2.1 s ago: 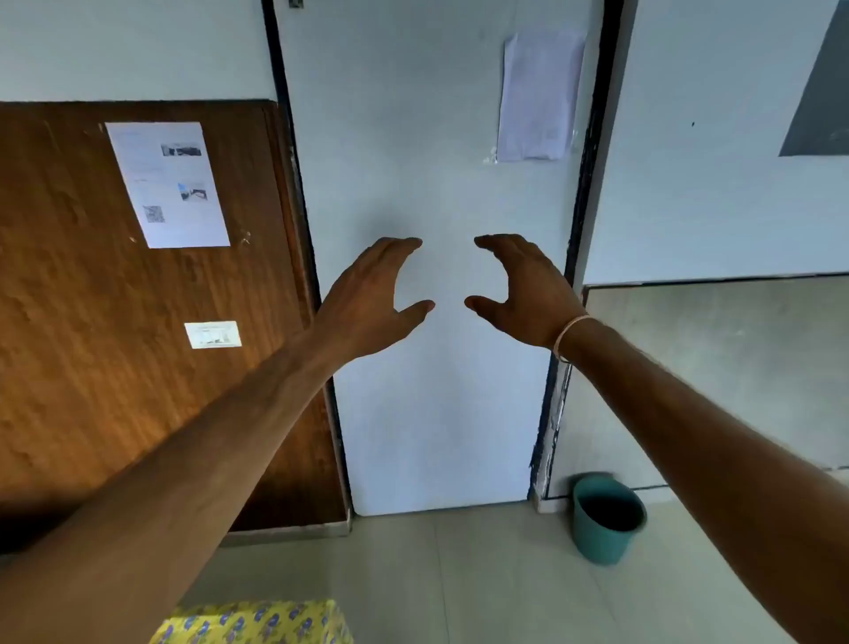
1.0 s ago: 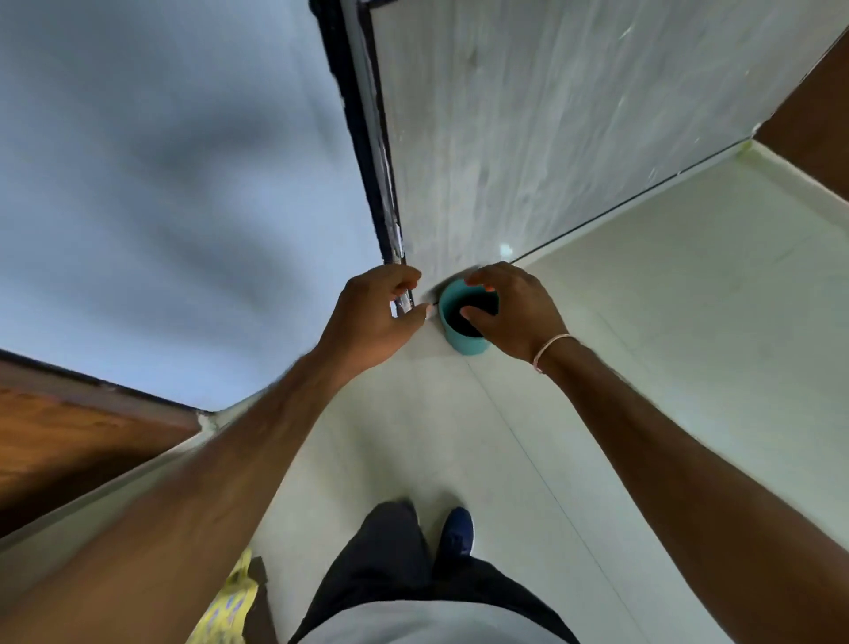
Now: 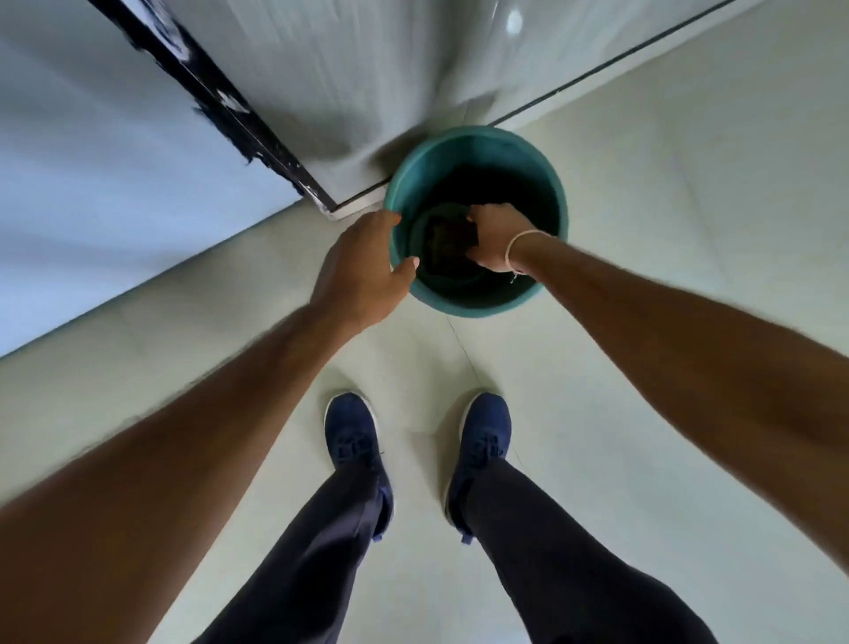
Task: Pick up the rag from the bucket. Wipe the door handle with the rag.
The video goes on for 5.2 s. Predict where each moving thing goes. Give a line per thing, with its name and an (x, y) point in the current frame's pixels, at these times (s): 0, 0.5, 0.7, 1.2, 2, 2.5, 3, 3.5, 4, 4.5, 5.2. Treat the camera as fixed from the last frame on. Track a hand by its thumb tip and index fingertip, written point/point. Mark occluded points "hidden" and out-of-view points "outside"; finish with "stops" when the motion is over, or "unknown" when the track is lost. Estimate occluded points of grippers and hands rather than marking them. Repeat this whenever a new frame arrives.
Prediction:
brown rag: (451, 243) (451, 229) (451, 223) (451, 204) hidden hidden hidden hidden hidden hidden hidden
left hand: (413, 260)/(394, 218) (409, 262)/(392, 227) (409, 264)/(392, 228) (433, 225)/(426, 250) unknown
right hand: (474, 251)/(470, 227) (462, 223)/(465, 214) (454, 226)/(466, 210) (452, 215)/(477, 219) unknown

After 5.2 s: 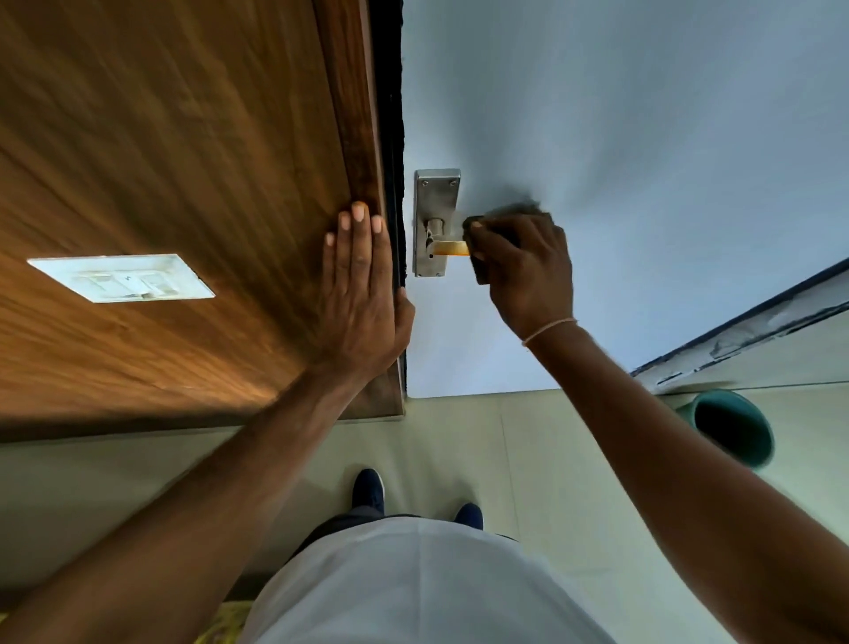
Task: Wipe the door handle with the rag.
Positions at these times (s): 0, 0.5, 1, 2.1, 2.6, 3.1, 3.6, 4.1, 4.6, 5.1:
brown rag: (486, 242) (474, 240) (480, 244) (486, 235) (500, 232) (498, 234) (485, 234) (482, 234) (468, 249) (494, 261)
right hand: (490, 240)/(482, 221) (470, 238)/(457, 224) (479, 240)/(470, 223) (476, 246)/(464, 243) (489, 244)/(479, 251) (488, 242)/(473, 251) (479, 242)/(465, 250) (469, 243)/(464, 241) (464, 243)/(474, 220) (484, 247)/(493, 236)

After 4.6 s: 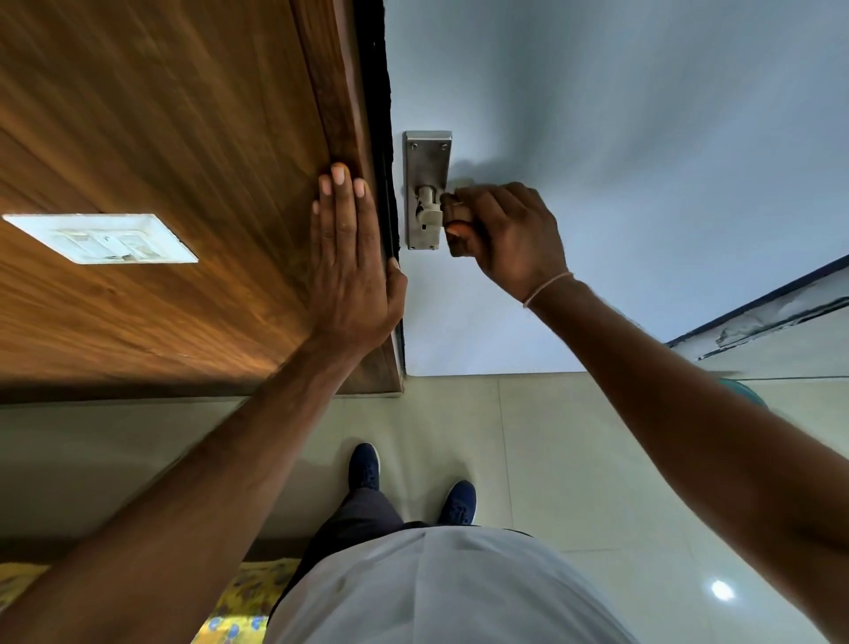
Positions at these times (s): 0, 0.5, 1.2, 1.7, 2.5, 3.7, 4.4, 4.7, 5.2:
brown rag: (459, 220) (487, 233) (484, 250) (408, 238) (452, 216) (492, 216) (421, 210) (479, 232) (528, 242)
right hand: (455, 213)/(467, 189) (476, 218)/(486, 208) (521, 215)/(509, 220) (424, 248)/(423, 221) (457, 220)/(453, 202) (498, 211)/(490, 202) (440, 218)/(440, 190) (502, 225)/(494, 208) (531, 232)/(521, 239)

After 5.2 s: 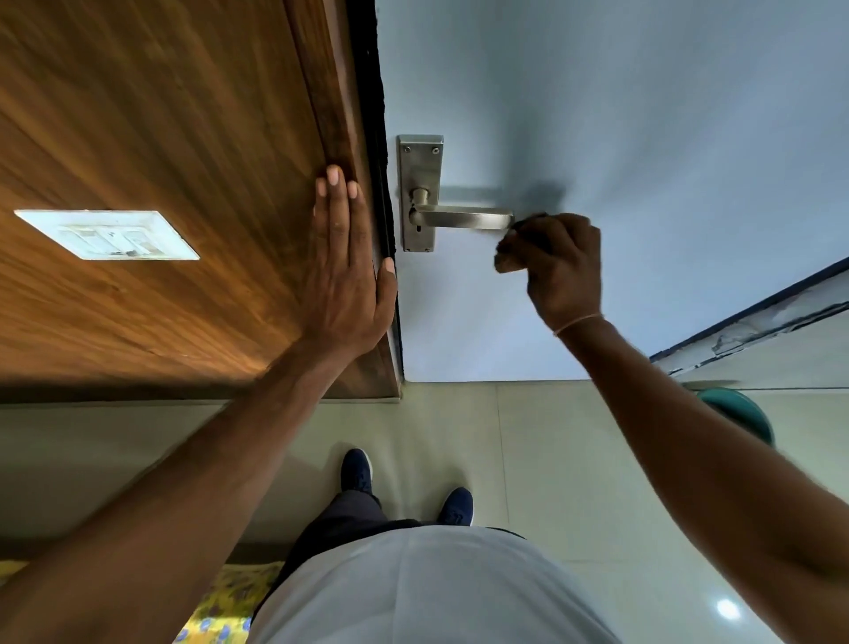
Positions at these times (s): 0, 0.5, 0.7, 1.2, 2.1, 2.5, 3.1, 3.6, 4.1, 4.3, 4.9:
brown rag: (517, 243) (448, 214) (418, 207) (433, 199) (401, 214) (420, 210) (407, 214) (409, 213) (434, 218) (425, 214) (424, 213)
right hand: (520, 233)/(512, 240) (458, 215)/(478, 179) (438, 218)/(439, 184) (448, 195)/(464, 167) (420, 211)/(420, 184) (439, 205)/(450, 183) (415, 213)/(398, 210) (427, 215)/(430, 190) (461, 218)/(459, 195) (428, 212)/(449, 202) (421, 215)/(442, 200)

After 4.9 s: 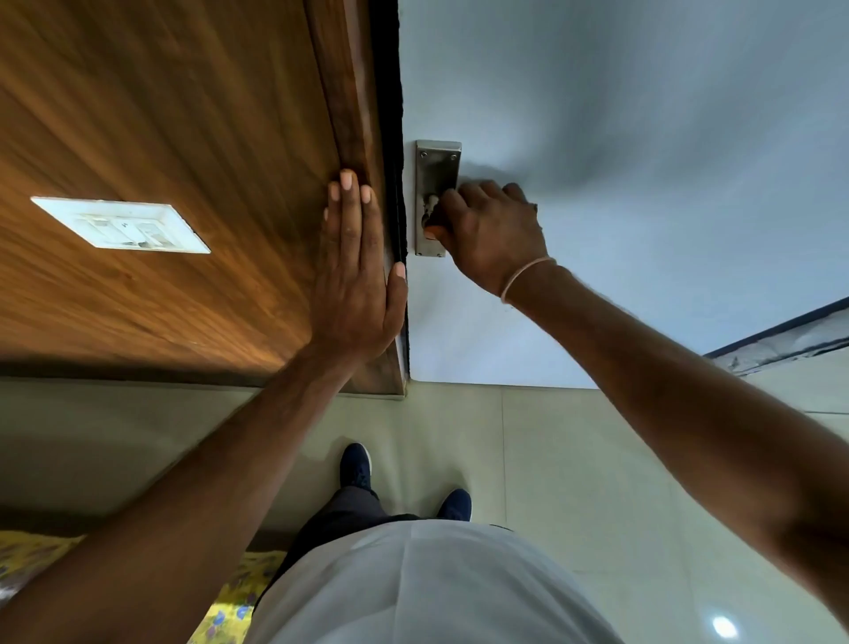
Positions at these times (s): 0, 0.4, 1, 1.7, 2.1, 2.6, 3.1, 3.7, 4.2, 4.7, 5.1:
brown rag: (438, 218) (524, 260) (473, 263) (471, 233) (448, 224) (461, 225) (519, 233) (547, 213) (420, 222) (518, 229) (456, 271)
right hand: (435, 220)/(458, 206) (506, 242)/(513, 243) (510, 249)/(468, 231) (444, 262)/(454, 229) (412, 237)/(416, 215) (426, 233)/(430, 216) (491, 235)/(497, 219) (519, 238)/(536, 209) (460, 231)/(447, 200) (519, 255)/(528, 232) (455, 279)/(451, 280)

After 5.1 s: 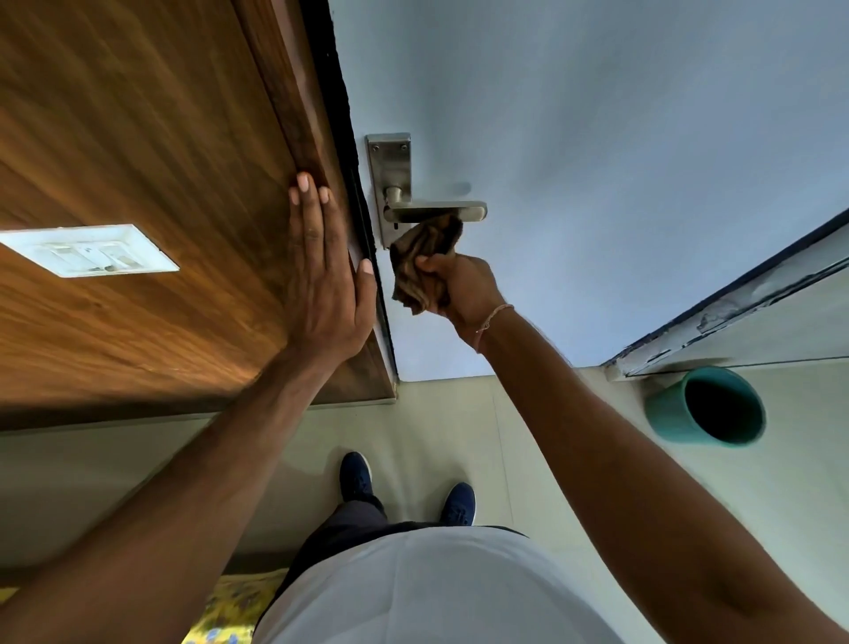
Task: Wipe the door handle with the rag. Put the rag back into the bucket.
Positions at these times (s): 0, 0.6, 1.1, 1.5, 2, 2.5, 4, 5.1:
brown rag: (423, 259) (378, 231) (489, 233) (483, 258) (543, 308) (709, 426) outside (687, 407)
left hand: (357, 252)/(315, 193) (347, 258)/(316, 199) (357, 259)/(321, 200) (416, 293)/(403, 235) (504, 269)/(510, 289) (701, 391)/(669, 395) outside (702, 405)/(695, 392)
right hand: (423, 266)/(420, 269) (388, 246)/(399, 226) (493, 247)/(506, 244) (484, 266)/(482, 258) (584, 292)/(533, 292) (727, 453)/(709, 410) outside (690, 407)/(696, 414)

